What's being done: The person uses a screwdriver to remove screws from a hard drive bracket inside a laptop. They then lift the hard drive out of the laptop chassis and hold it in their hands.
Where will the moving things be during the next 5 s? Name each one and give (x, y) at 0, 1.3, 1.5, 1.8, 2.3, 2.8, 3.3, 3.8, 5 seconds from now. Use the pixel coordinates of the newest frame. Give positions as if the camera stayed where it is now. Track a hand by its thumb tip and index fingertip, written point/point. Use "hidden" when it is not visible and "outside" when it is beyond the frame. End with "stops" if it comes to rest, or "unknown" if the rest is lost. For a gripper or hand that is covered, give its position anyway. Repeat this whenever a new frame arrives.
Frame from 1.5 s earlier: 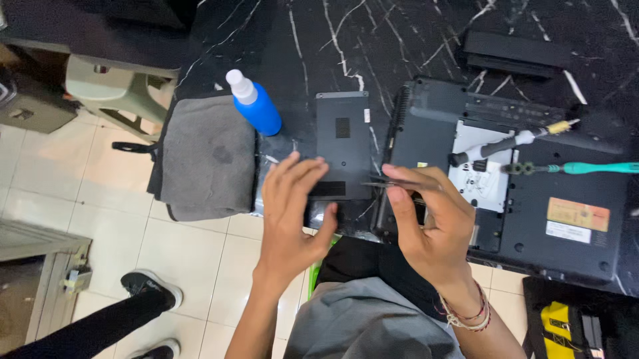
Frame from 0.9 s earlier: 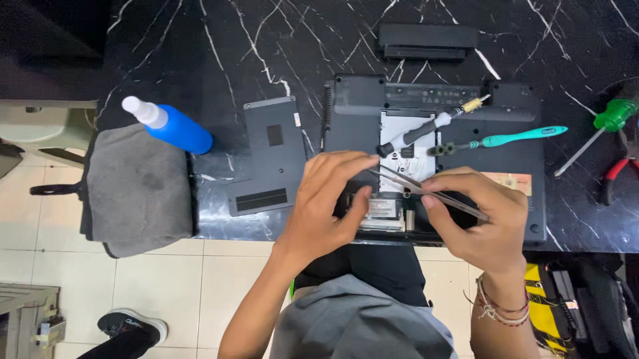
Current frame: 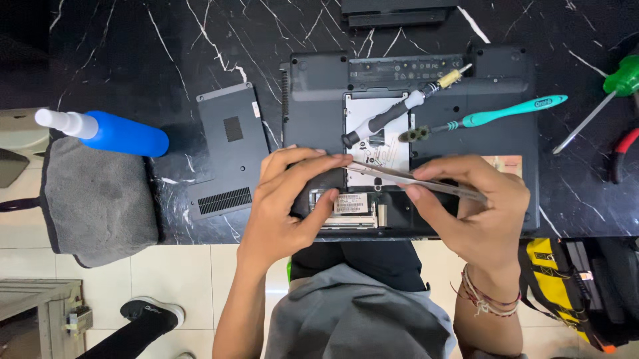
metal tweezers: (417, 182) (470, 22) (438, 28) (429, 45) (405, 43) stops
black and white precision screwdriver: (407, 104) (379, 19) (383, 20) (381, 20) (410, 68) (410, 72) (407, 68) (421, 57) (441, 18)
teal toothbrush: (483, 118) (483, 118) (483, 118) (483, 118) (464, 107) (543, 31) (530, 47) (560, 49) (526, 31)
left hand: (334, 189)/(342, 163) (360, 51)/(384, 40) (364, 52)/(385, 41) (362, 52)/(383, 42) (374, 89)/(409, 91) (372, 95)/(413, 90) (377, 95)/(410, 86) (394, 90)/(424, 75) (336, 20)/(375, 19)
right hand: (412, 183)/(423, 174) (471, 29)/(472, 18) (443, 37)/(444, 25) (445, 56)/(441, 43) (461, 112)/(458, 111) (528, 20)/(514, 9) (519, 20)/(493, 25) (516, 24)/(489, 25) (407, 71)/(420, 27)

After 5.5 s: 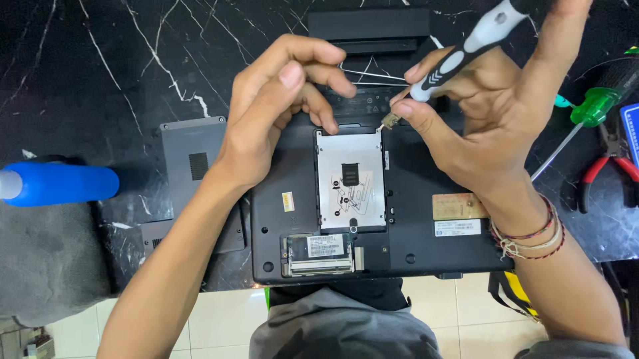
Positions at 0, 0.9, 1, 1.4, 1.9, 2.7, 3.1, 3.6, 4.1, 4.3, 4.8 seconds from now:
black and white precision screwdriver: (449, 65) (399, 115) (399, 115) (400, 102) (407, 108) (405, 177) (408, 178) (397, 225) (385, 290) (370, 317) (350, 303)
left hand: (296, 68)/(338, 60) (342, 110)/(353, 95) (344, 112)/(353, 96) (333, 218)/(380, 128) (331, 246)/(382, 131) (319, 87)/(326, 63) (323, 92)/(329, 70) (323, 95)/(325, 74) (323, 95)/(329, 75) (323, 97)/(325, 86) (323, 94)/(305, 107)
right hand: (396, 107)/(532, 2) (368, 177)/(438, 41) (367, 177)/(437, 42) (373, 136)/(428, 31) (382, 142)/(455, 32) (449, 119)/(382, 207) (449, 118)/(384, 207) (401, 212)/(361, 219) (373, 301)/(404, 282) (362, 354)/(370, 287) (404, 335)/(360, 273)

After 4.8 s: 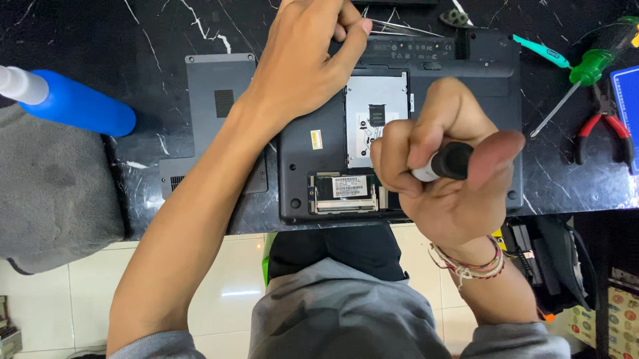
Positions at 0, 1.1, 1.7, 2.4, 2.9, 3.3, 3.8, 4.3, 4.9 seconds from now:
black and white precision screwdriver: (427, 168) (449, 148) (475, 136) (443, 149) (441, 136) (460, 145) (431, 157) (446, 124) (452, 132)
left hand: (362, 23)/(344, 35) (363, 25)/(350, 34) (363, 26)/(350, 34) (361, 26)/(364, 14) (367, 27)/(376, 6) (376, 29)/(379, 21) (373, 28)/(373, 22) stops
right hand: (512, 145)/(422, 159) (531, 105)/(431, 163) (577, 81)/(450, 156) (539, 102)/(424, 160) (556, 119)/(425, 142) (581, 139)/(446, 131) (507, 136)/(441, 136) (547, 106)/(432, 131) (534, 133)/(451, 120)

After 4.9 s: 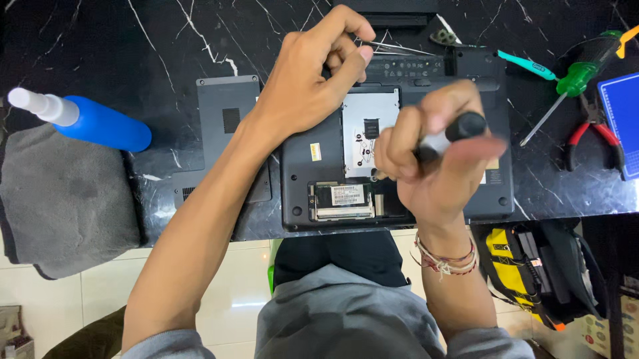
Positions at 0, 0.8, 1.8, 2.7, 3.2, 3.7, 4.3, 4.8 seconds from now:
black and white precision screwdriver: (431, 147) (431, 148) (424, 154) (416, 152) (418, 147) (404, 157) (412, 150) (421, 141)
right hand: (495, 148)/(432, 135) (524, 136)/(418, 157) (483, 128)/(409, 144) (478, 140)/(419, 136) (491, 131)/(410, 133) (403, 154)/(460, 91) (401, 170)/(448, 122) (428, 154)/(467, 96)

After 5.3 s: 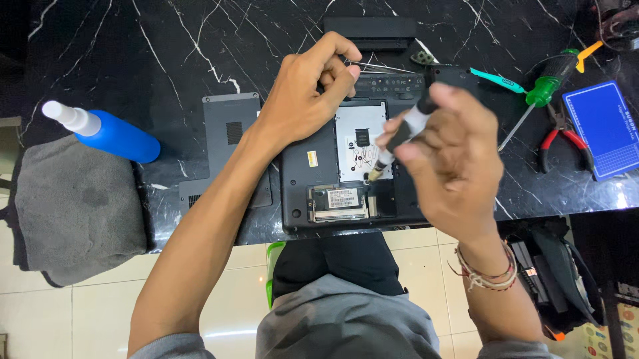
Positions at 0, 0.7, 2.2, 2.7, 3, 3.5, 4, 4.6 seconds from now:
black and white precision screwdriver: (402, 134) (441, 117) (439, 126) (436, 125) (440, 127) (441, 136) (428, 159) (409, 166)
left hand: (354, 71)/(356, 66) (352, 71)/(356, 65) (362, 191)/(372, 184) (361, 190)/(358, 182) (354, 180)/(358, 182) (355, 186)/(362, 184) stops
right hand: (401, 151)/(439, 100) (435, 126)/(508, 63) (433, 137)/(496, 76) (433, 137)/(488, 79) (435, 137)/(491, 79) (431, 150)/(497, 98) (422, 169)/(482, 139) (401, 176)/(438, 159)

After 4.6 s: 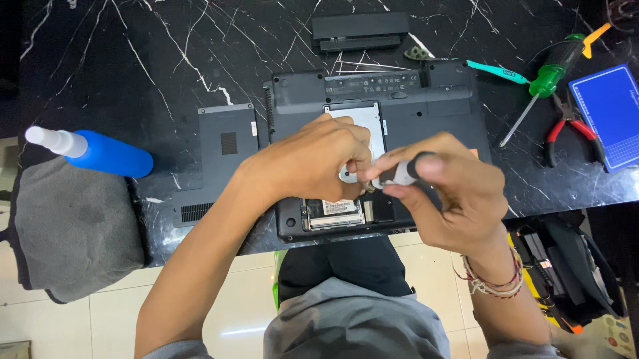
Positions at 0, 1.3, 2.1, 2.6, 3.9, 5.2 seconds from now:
black and white precision screwdriver: (397, 175) (401, 160) (398, 152) (398, 144) (398, 154) (397, 149)
right hand: (391, 184)/(425, 168) (384, 182)/(434, 133) (393, 172)/(434, 120) (400, 164)/(434, 106) (400, 160)/(437, 119) (391, 167)/(432, 107)

